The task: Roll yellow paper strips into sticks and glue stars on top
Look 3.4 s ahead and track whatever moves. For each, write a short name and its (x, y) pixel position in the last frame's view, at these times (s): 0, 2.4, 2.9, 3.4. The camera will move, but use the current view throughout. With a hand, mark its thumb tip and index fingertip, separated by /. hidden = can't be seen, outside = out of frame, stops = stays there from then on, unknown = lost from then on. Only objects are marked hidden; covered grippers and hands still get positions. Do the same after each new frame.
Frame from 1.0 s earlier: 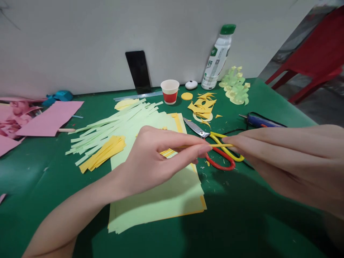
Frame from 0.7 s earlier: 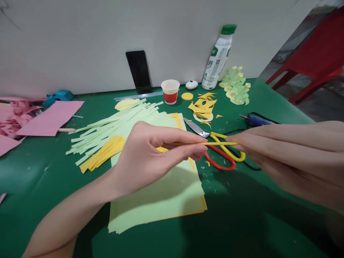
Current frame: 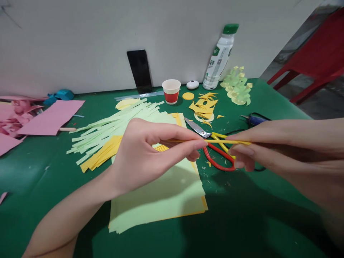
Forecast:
rolled yellow paper stick: (216, 141) (229, 132) (234, 132) (225, 126)
left hand: (200, 144)/(203, 151) (200, 139)/(204, 139) (198, 135)/(200, 140) (183, 106)/(183, 133)
right hand: (238, 142)/(226, 148) (247, 131)/(245, 127) (269, 127)/(254, 121) (249, 128)/(239, 124)

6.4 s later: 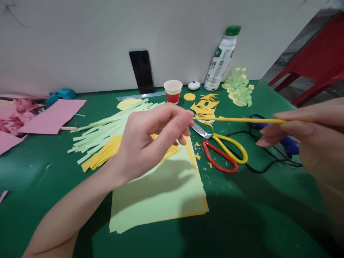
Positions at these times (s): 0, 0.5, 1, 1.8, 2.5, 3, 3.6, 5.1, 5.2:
rolled yellow paper stick: (250, 120) (240, 127) (232, 131) (191, 171) (189, 178) (182, 180) (192, 177) (190, 178) (190, 176)
left hand: (194, 115)/(197, 135) (201, 132)/(196, 136) (194, 131)/(190, 147) (184, 175)/(185, 189) (187, 181)/(179, 195) (180, 168)/(180, 179) (193, 179)/(195, 190) (194, 181)/(198, 183) (193, 180)/(197, 183)

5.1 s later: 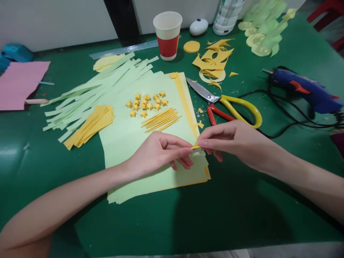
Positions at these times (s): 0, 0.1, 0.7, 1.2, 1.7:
blue hot glue gun: (309, 89) (309, 89) (309, 89) (309, 89) (318, 88)
left hand: (196, 152)/(201, 154) (194, 151)/(200, 154) (195, 150)/(199, 151) (196, 151)/(196, 150) (195, 153)/(196, 152)
right hand: (196, 144)/(198, 150) (196, 143)/(198, 149) (196, 147)/(200, 148) (303, 89)/(320, 96) (306, 90)/(295, 95)

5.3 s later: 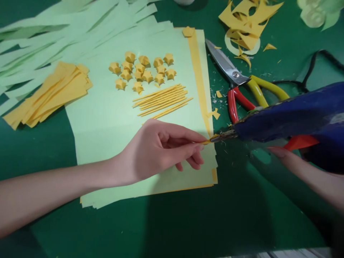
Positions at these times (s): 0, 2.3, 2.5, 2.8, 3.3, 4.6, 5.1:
rolled yellow paper stick: (200, 144) (203, 142) (201, 136) (203, 135) hidden hidden hidden
blue hot glue gun: hidden (337, 114) outside outside outside hidden hidden
left hand: (198, 151)/(213, 151) (203, 148)/(210, 150) (203, 143)/(210, 144) (210, 141)/(211, 140) unknown

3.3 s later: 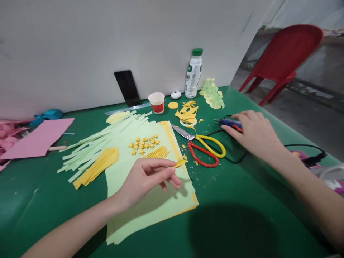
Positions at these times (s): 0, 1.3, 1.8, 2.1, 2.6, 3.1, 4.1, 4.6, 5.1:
rolled yellow paper stick: (175, 166) (191, 190) (189, 188) (189, 186) (189, 184) (184, 170) (181, 157) (190, 170) (182, 152)
blue hot glue gun: (234, 124) (230, 134) stops
left hand: (175, 169)/(180, 169) (175, 192)/(177, 208) unknown
right hand: (223, 128)/(229, 122) (191, 189)/(192, 192) (189, 188)/(193, 190) (192, 186)/(193, 189) (191, 186)/(193, 191) (187, 170)/(190, 176) unknown

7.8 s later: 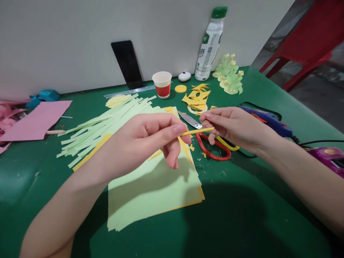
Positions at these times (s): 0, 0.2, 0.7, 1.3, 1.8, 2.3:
rolled yellow paper stick: (193, 131) (193, 132) (196, 134) (207, 148) (206, 151) (204, 147)
left hand: (187, 127)/(180, 154) (185, 126)/(178, 153) (190, 129)/(181, 154) (199, 143)/(193, 164) (205, 156)/(201, 167) (203, 150)/(200, 162)
right hand: (202, 118)/(202, 125) (203, 115)/(209, 125) (195, 138)/(200, 140) (206, 148)/(204, 161) (211, 149)/(215, 166) (211, 150)/(210, 160)

